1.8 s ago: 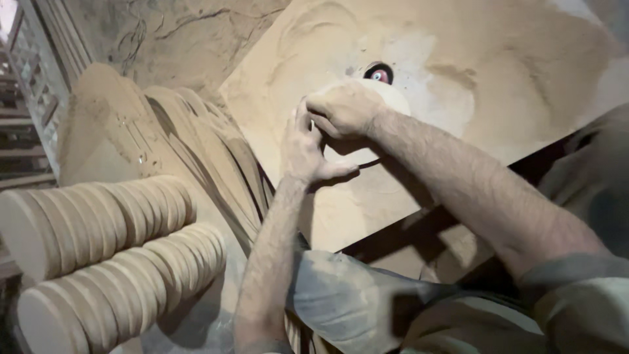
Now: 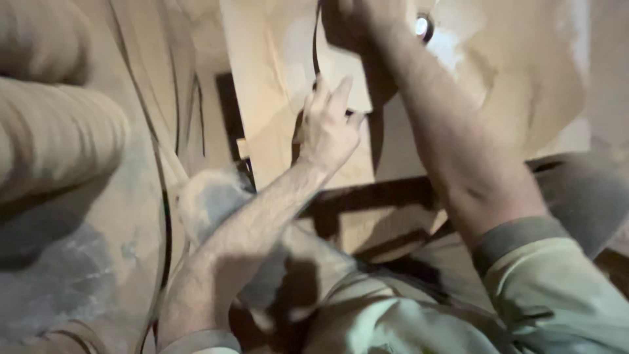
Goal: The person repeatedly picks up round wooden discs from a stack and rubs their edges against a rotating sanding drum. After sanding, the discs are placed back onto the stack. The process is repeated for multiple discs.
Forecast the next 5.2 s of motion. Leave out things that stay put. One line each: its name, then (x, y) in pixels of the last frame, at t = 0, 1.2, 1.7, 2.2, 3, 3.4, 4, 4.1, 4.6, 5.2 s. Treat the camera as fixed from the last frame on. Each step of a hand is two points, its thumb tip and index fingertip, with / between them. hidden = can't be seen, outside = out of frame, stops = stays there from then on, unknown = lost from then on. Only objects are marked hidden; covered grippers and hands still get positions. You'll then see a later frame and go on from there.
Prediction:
oval wooden disc: (364, 49) (368, 58) (358, 30) (366, 42) (363, 28) (357, 20) (386, 26) (391, 40) (401, 91) (383, 53)
left hand: (361, 116)/(348, 76) (346, 116)/(342, 51) (370, 87)/(343, 55) (362, 100)/(349, 64) (355, 73)/(329, 2) (386, 84)/(349, 10) (402, 128)/(386, 72) (403, 150)/(390, 93) (382, 167)/(369, 121) (372, 111)/outside
right hand: (342, 1)/outside (347, 24)/(349, 21) unknown

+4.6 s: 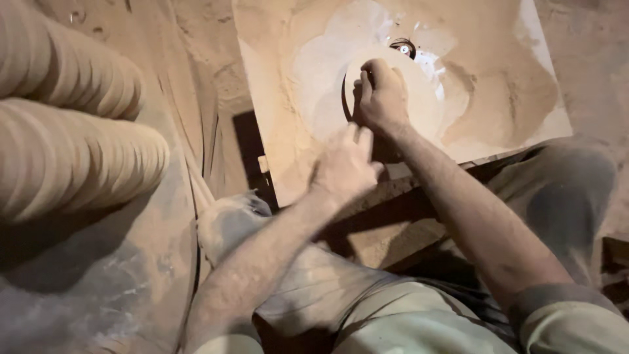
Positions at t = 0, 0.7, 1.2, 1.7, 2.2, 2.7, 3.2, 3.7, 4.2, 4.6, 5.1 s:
oval wooden disc: (390, 103) (364, 81) (362, 69) (339, 78) (383, 167) (165, 259) (135, 289) (143, 273) stops
oval wooden disc: hidden hidden hidden outside outside outside outside outside outside (205, 268) (447, 191)
left hand: (380, 171)/(365, 132) (367, 123)/(354, 30) (371, 113)/(323, 47) (353, 109)/(316, 81) (352, 205)/(343, 195) (172, 308)/(198, 276) (160, 323)/(176, 290) outside outside outside (425, 217)/(425, 176)
right hand: (364, 72)/(365, 69) (346, 47)/(346, 42) (316, 44)/(317, 41) (309, 23)/(311, 24) (343, 159)/(340, 151) (444, 162)/(444, 149) (414, 181)/(417, 162) unknown

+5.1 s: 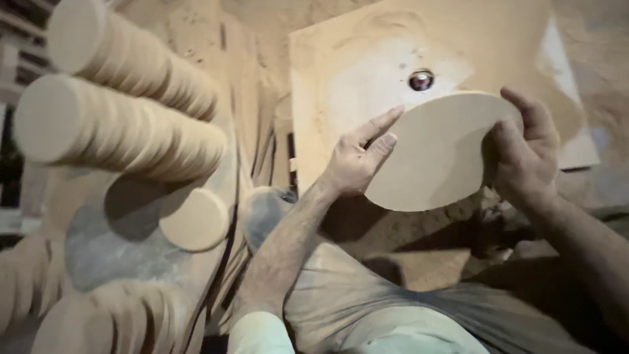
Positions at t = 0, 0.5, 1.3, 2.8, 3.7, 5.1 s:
oval wooden disc: (440, 150) (395, 134) (387, 130) (392, 110) (383, 100) (385, 104)
left hand: (391, 137)/(394, 109) (321, 107)/(343, 111) (385, 139)/(373, 100) (376, 113)/(392, 88) (377, 107)/(380, 78) (381, 110)/(376, 85)
right hand: (497, 113)/(498, 87) (456, 124)/(442, 124) (418, 142)/(439, 144) (395, 142)/(408, 102) (422, 132)/(401, 107) (379, 83)/(376, 78)

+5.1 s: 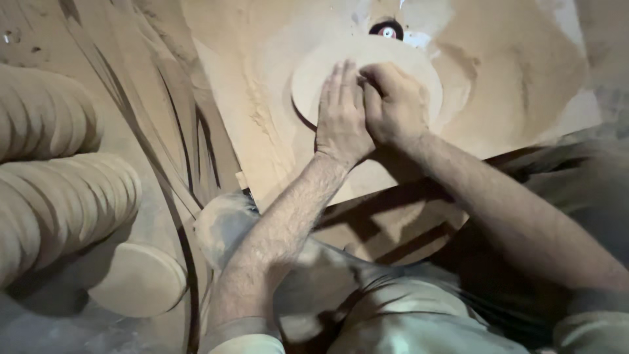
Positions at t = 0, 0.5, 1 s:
left hand: (370, 111)/(359, 77) (374, 107)/(350, 67) (353, 140)/(350, 72)
right hand: (371, 84)/(365, 76) (360, 79)/(356, 74) (354, 82)/(356, 80)

